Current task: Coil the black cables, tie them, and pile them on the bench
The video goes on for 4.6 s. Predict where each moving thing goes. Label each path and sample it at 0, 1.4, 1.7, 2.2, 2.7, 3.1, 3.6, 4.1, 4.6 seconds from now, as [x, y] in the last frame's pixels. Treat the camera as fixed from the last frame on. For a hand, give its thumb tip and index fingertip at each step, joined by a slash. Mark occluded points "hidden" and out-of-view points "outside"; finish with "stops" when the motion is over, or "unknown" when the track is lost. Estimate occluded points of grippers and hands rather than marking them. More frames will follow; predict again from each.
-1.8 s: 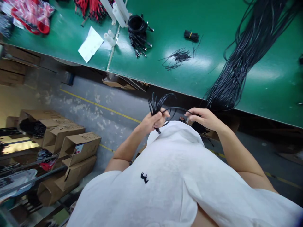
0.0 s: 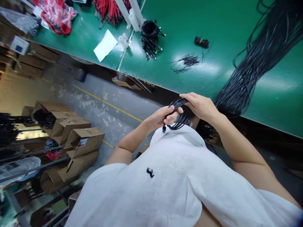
black USB cable: [177, 113] [174, 117] [158, 110] [150, 114] [151, 106] [175, 110] [177, 114] [177, 93] [175, 113]
left hand: [177, 106]/[180, 112] [165, 109]/[170, 118] [150, 99]/[163, 97] [151, 110]/[160, 105] [160, 107]/[164, 104] [175, 115]/[173, 122] [178, 126]/[177, 128] [170, 104]/[170, 104] [170, 110]/[170, 114]
right hand: [185, 102]/[180, 97] [181, 115]/[179, 115] [195, 106]/[193, 107] [211, 104]/[209, 104] [195, 131]/[195, 133] [181, 113]/[179, 103] [177, 108]/[177, 104] [183, 92]/[183, 100] [180, 103]/[173, 97]

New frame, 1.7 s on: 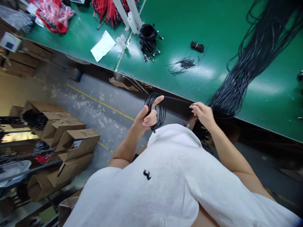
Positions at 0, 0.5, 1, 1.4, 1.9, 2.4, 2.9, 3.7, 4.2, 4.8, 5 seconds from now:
black USB cable: [155, 110] [148, 114] [148, 106] [172, 111] [174, 114] [174, 94] [172, 114] [168, 108] [165, 104] [161, 122] [161, 116]
left hand: [148, 99]/[160, 97] [149, 111]/[158, 106] [157, 107]/[162, 104] [172, 115]/[170, 123] [175, 126]/[174, 128] [167, 104]/[167, 105] [167, 110]/[167, 114] [156, 102]/[161, 108] [155, 97]/[158, 103] [154, 117]/[160, 122] [154, 108]/[159, 113]
right hand: [192, 107]/[189, 108] [207, 106]/[205, 105] [191, 131]/[191, 133] [178, 114]/[176, 104] [173, 108]/[174, 105] [179, 93]/[179, 101] [177, 104]/[170, 98] [175, 102]/[175, 109] [170, 98]/[172, 100] [162, 117]/[162, 113] [163, 109]/[161, 103]

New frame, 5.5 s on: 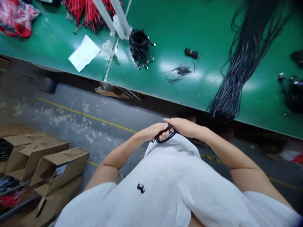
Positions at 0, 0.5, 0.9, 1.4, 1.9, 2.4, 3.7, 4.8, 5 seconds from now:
black USB cable: [165, 134] [168, 102] [166, 92] [170, 81] [173, 96] [162, 98] [165, 99] hidden hidden
black twist tie: hidden hidden [198, 64] [191, 86] [172, 99] hidden hidden hidden hidden
left hand: [170, 123]/[171, 131] [167, 100]/[167, 107] [166, 89]/[166, 97] [174, 82]/[174, 90] [172, 98]/[171, 102] [162, 100]/[162, 98] [165, 101]/[164, 97] [176, 99]/[174, 95] [178, 101]/[178, 96]
right hand: [171, 124]/[163, 122] [194, 74]/[193, 77] [194, 71]/[194, 71] [191, 83]/[190, 84] [169, 96]/[167, 97] [166, 104]/[166, 107] [170, 100]/[170, 103] [177, 96]/[176, 99] [178, 97]/[178, 99]

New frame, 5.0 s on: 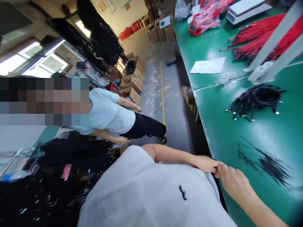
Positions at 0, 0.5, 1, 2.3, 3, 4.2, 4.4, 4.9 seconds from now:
black USB cable: hidden [227, 144] [235, 149] [258, 131] [259, 126] [285, 85] outside [262, 95]
left hand: [218, 173]/[225, 170] [223, 153]/[235, 154] [231, 160]/[233, 157] [249, 146]/[253, 147] [258, 113]/[264, 117] [276, 72]/[285, 76] outside [241, 88]/[247, 92]
right hand: [224, 170]/[221, 171] [230, 154]/[226, 156] [243, 153]/[238, 155] [243, 142]/[245, 148] [236, 144]/[225, 148] [223, 158]/[216, 160] [223, 157]/[217, 159] [242, 188]/[244, 191]

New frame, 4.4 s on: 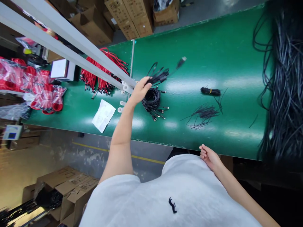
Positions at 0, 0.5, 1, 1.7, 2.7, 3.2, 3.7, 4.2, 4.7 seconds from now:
black USB cable: [156, 78] [150, 94] [148, 94] [148, 94] hidden hidden hidden hidden hidden
black USB cable: hidden hidden hidden [297, 169] [247, 201] outside [243, 213] [206, 162] [234, 194]
left hand: [148, 81]/[148, 79] [139, 104]/[144, 101] [145, 115]/[148, 104] [234, 172]/[236, 167] [249, 197]/[255, 197] outside outside outside/[161, 210] outside/[234, 212]
right hand: [201, 144]/[202, 148] [227, 142]/[229, 139] [268, 142]/[273, 145] [292, 172]/[283, 175] unknown

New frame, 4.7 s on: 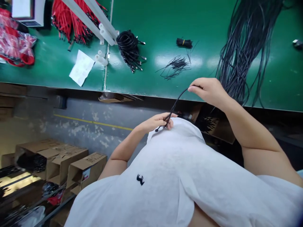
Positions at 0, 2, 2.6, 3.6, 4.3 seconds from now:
black USB cable: [176, 103] [160, 95] [144, 108] [162, 108] [126, 105]
right hand: [189, 88]/[188, 91] [210, 92]/[213, 98] [227, 88]/[228, 94] [187, 91]/[187, 97] [197, 107]/[196, 110]

